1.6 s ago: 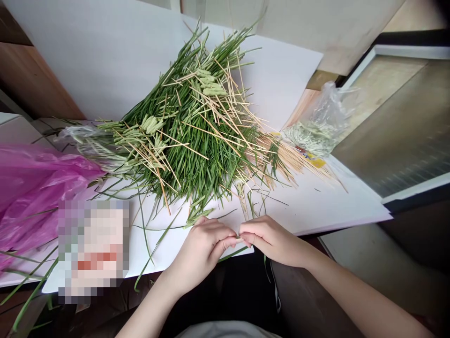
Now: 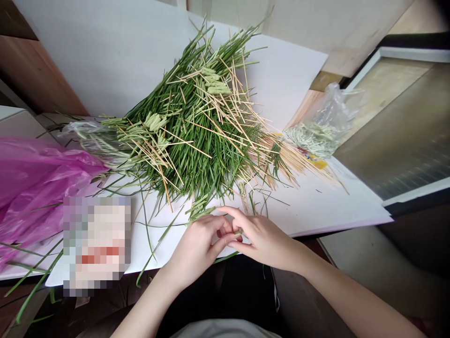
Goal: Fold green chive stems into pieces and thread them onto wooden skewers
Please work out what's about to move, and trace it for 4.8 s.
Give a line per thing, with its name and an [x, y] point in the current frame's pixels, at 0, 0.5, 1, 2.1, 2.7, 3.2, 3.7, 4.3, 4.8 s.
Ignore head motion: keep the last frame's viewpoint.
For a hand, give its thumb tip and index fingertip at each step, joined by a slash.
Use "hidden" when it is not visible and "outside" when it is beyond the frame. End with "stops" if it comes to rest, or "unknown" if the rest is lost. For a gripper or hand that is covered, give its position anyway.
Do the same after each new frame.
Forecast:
pale green stem piece: [237, 234] [232, 228] [246, 232] [235, 234] [259, 222] [248, 223] [236, 227] [242, 231] [235, 231]
left hand: [236, 233]/[230, 240] [236, 231]/[236, 235] [234, 229]/[230, 231] [237, 229]/[226, 247] [226, 219]/[217, 241] [218, 214]/[218, 201] [226, 220]/[222, 222] [231, 230]/[229, 230] [235, 226]/[223, 246]
right hand: [232, 241]/[217, 210] [235, 223]/[243, 243] [237, 214]/[237, 242] [235, 234]/[249, 249] [252, 223]/[257, 229] [241, 204]/[241, 220] [232, 213]/[230, 238] [234, 218]/[250, 238] [237, 231]/[252, 244]

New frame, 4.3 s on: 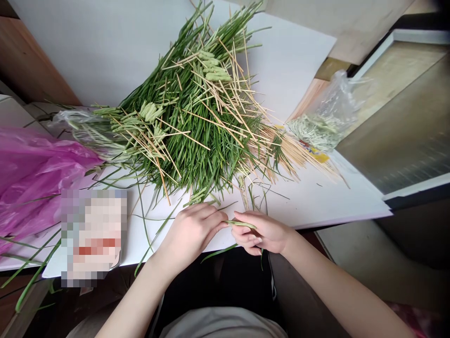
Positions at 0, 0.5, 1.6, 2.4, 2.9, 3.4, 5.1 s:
pale green stem piece: [240, 224] [233, 224] [233, 211] stops
left hand: [228, 223]/[227, 223] [233, 219]/[220, 239] [196, 196]/[197, 192] [193, 195]/[194, 193] [191, 196]/[193, 194] [194, 196]/[193, 193] [230, 210]/[235, 206]
right hand: [232, 211]/[248, 231] [234, 225]/[250, 237] [244, 202]/[240, 199] [311, 176]/[312, 173] [309, 173]/[313, 168] [317, 175]/[320, 173] unknown

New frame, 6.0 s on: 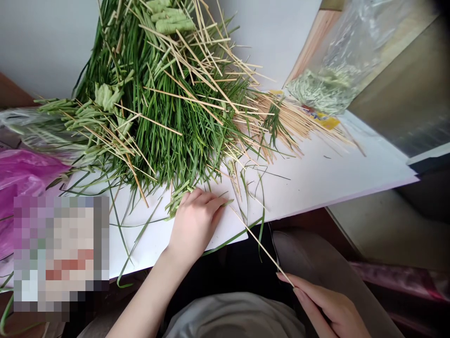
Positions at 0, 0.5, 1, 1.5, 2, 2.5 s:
left hand: [222, 205]/[226, 202] [222, 205]/[227, 202] [222, 205]/[228, 205] [220, 206]/[222, 206] [218, 203]/[221, 211] [218, 205]/[220, 209]

